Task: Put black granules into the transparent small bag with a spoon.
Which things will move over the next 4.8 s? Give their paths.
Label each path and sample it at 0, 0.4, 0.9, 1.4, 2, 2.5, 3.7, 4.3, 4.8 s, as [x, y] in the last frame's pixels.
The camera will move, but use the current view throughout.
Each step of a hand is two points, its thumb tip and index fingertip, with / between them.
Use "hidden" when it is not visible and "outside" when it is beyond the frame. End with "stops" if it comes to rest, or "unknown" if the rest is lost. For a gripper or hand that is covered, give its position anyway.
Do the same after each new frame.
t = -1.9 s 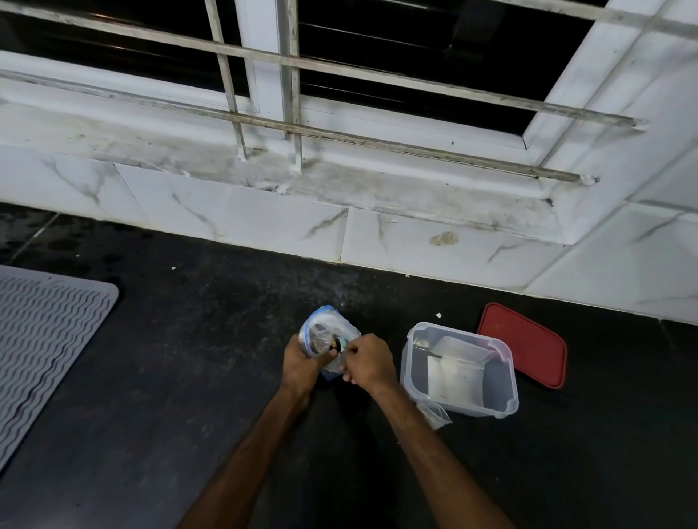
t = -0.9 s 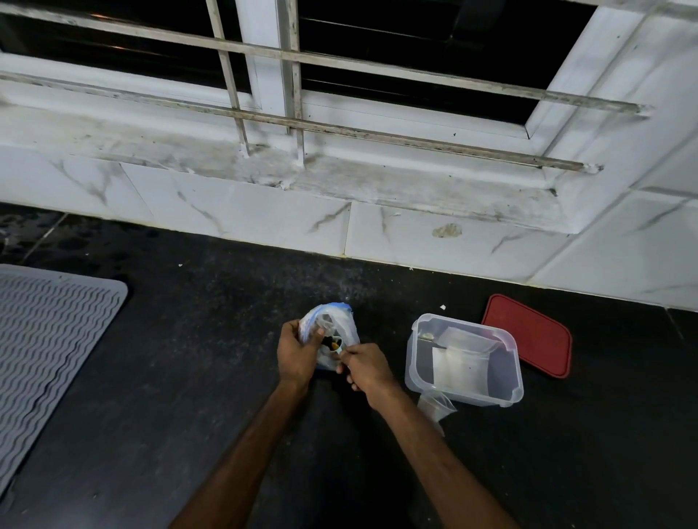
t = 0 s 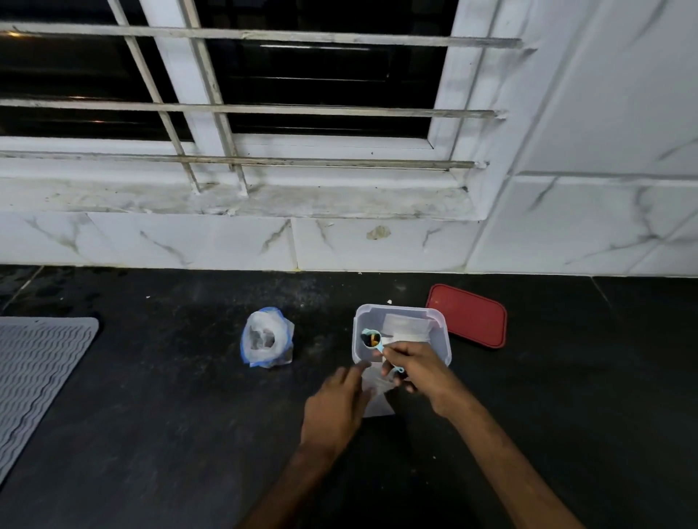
small light-blue plastic spoon: [383, 348] [408, 372] [422, 376] [418, 389] [438, 365] [465, 356] [490, 383] stops
small transparent zip bag: [377, 393] [390, 397] [388, 397] [408, 400] [403, 394] [411, 397] [410, 390] [386, 390] [383, 384]
left hand: [370, 388]/[370, 358] [388, 385]/[387, 356] [393, 390]/[387, 381] [405, 413]/[407, 390] [399, 403]/[403, 388] [414, 403]/[412, 386] [398, 378]/[395, 350] [386, 383]/[387, 375] [371, 363]/[373, 364]
right hand: [385, 350]/[373, 357] [410, 375]/[402, 384] [424, 379]/[416, 388] [425, 386]/[421, 391] [439, 363]/[436, 365] [469, 362]/[465, 360] [422, 383]/[424, 383] [403, 372]/[404, 372] [390, 368]/[389, 362]

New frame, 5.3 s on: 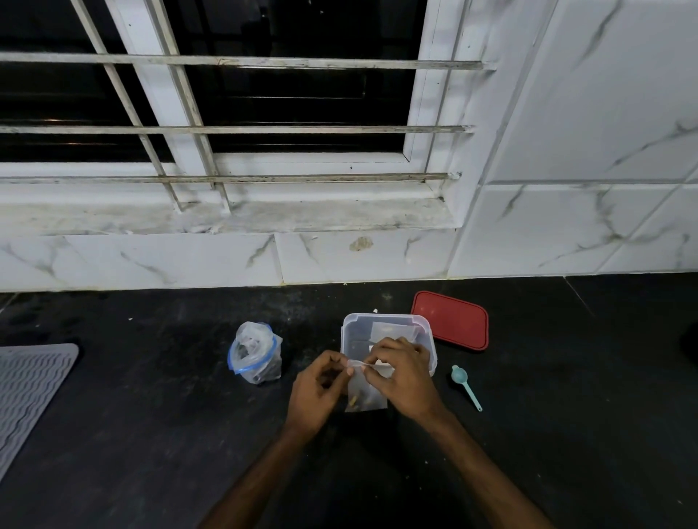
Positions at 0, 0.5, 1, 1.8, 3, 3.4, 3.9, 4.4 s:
small transparent zip bag: [365, 387] [366, 390] [375, 389] [380, 387] stops
small transparent zip bag: [394, 330] [394, 330] [394, 330] [390, 327] [371, 321] [363, 346] [364, 339] [359, 358]
left hand: [351, 370]/[351, 367] [355, 373]/[355, 371] [339, 383]/[341, 382] [336, 372]/[344, 360] [365, 335]/[370, 337] [361, 344]/[363, 355] [359, 337]/[357, 356] [354, 341]/[355, 356]
right hand: [363, 368]/[363, 368] [362, 372]/[366, 374] [376, 390]/[378, 393] [418, 328]/[408, 309] [387, 329]/[387, 326] [371, 333]/[370, 332] [372, 331]/[372, 324] [363, 341]/[368, 333]

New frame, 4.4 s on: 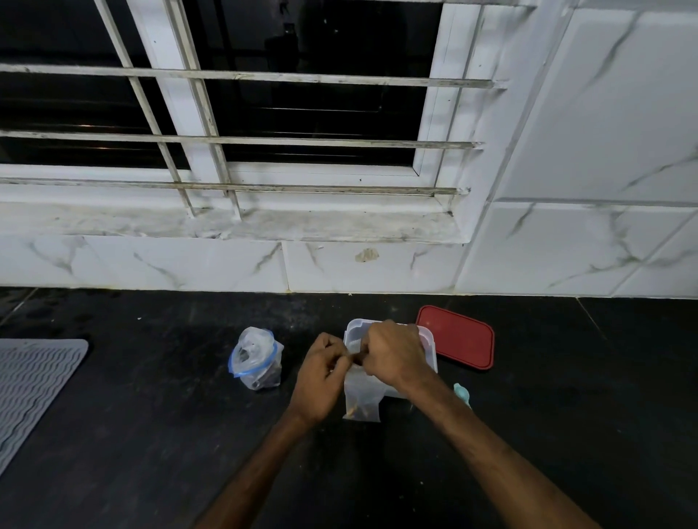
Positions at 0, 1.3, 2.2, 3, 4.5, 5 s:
blue-rimmed zip bag of black granules: [256, 359] [256, 359] [256, 359] [268, 357] [273, 377] [275, 377]
small light-blue plastic spoon: [464, 396] [468, 396] [462, 340] [280, 339] [271, 375] [269, 379]
small transparent zip bag: [358, 370] [360, 404] [358, 426] stops
left hand: [352, 352]/[352, 368] [377, 406]/[350, 394] [348, 397]/[309, 386] [263, 368]/[251, 380] [248, 376]/[259, 379] [246, 377]/[249, 375]
right hand: [362, 353]/[367, 345] [460, 403]/[472, 397] [455, 347]/[460, 330] [287, 346]/[285, 339] [280, 384]/[272, 392] [283, 381]/[274, 391]

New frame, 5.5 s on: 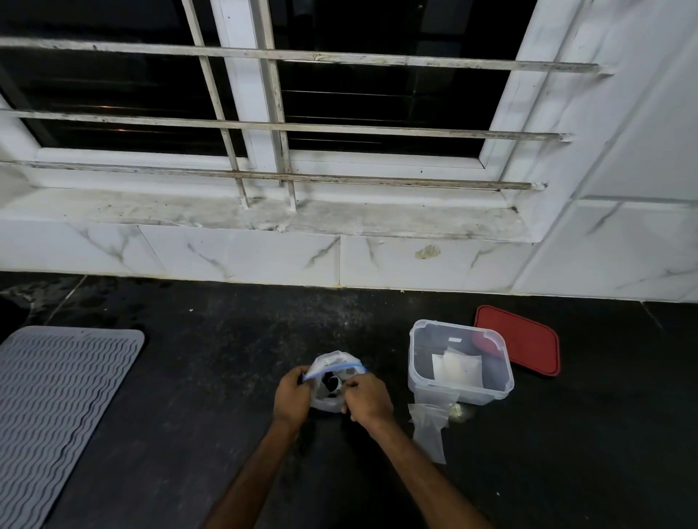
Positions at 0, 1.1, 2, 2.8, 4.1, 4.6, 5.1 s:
small light-blue plastic spoon: [340, 384] [430, 372] [466, 411] [474, 395] [454, 392] [338, 374] [333, 378]
small transparent zip bag: [429, 431] [429, 431] [445, 421] stops
left hand: [314, 382]/[321, 378] [406, 413]/[400, 389] [451, 428]/[448, 418] [451, 425]/[446, 407] [400, 390]/[403, 381] [327, 384]/[309, 370] [307, 377]/[314, 368]
right hand: [350, 390]/[338, 398] [436, 373]/[429, 381] [471, 412]/[463, 407] [479, 398]/[474, 394] [460, 400]/[455, 395] [341, 382]/[344, 374] [339, 376]/[334, 385]

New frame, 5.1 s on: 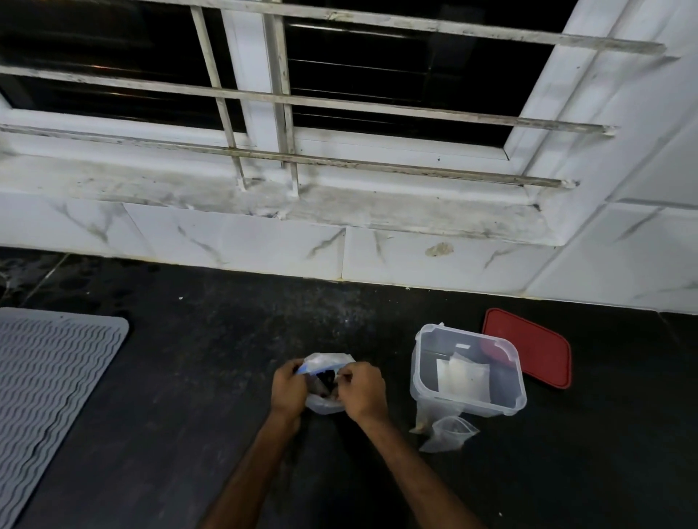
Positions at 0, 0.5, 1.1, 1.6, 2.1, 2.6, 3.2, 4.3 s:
small light-blue plastic spoon: [337, 380] [343, 377] [454, 395] [484, 433] [477, 424] [491, 415] [341, 384] [335, 379]
left hand: [308, 376]/[317, 366] [312, 369]/[313, 358] [397, 395]/[400, 378] [441, 445]/[459, 439] [442, 442]/[462, 439] [410, 409]/[401, 393] [320, 382]/[294, 374] [312, 373]/[306, 361]
right hand: [343, 377]/[337, 386] [351, 374]/[342, 382] [470, 406]/[459, 404] [490, 436]/[482, 434] [483, 431]/[473, 422] [502, 420]/[495, 421] [341, 383]/[336, 376] [343, 382]/[331, 390]

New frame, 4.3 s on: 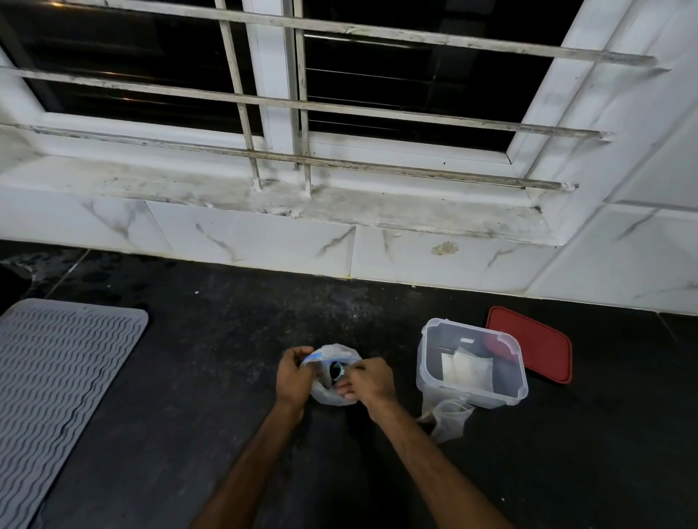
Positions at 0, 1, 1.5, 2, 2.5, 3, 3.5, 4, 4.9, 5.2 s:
blue-rimmed zip bag of black granules: [332, 374] [346, 377] [346, 377] [346, 377] [346, 377] [346, 377] [336, 375] stops
small light-blue plastic spoon: [342, 371] [369, 365] [476, 401] [477, 413] [471, 407] [494, 388] [356, 374] [347, 378] [352, 380] [355, 377]
small transparent zip bag: [450, 420] [450, 420] [436, 416] [436, 419] [427, 417] [452, 417] stops
left hand: [321, 366]/[314, 354] [315, 345]/[305, 326] [449, 422]/[449, 404] [448, 427]/[452, 416] [453, 428]/[453, 421] [456, 402]/[454, 392] [341, 374]/[309, 378] [326, 382]/[327, 373] [324, 378]/[324, 377] [327, 377]/[321, 371]
right hand: [350, 375]/[339, 381] [379, 364]/[371, 365] [492, 401]/[482, 400] [486, 417]/[476, 413] [478, 414]/[469, 406] [502, 392]/[496, 392] [360, 372]/[353, 367] [354, 379]/[344, 388] [362, 376]/[352, 379] [367, 377]/[358, 380]

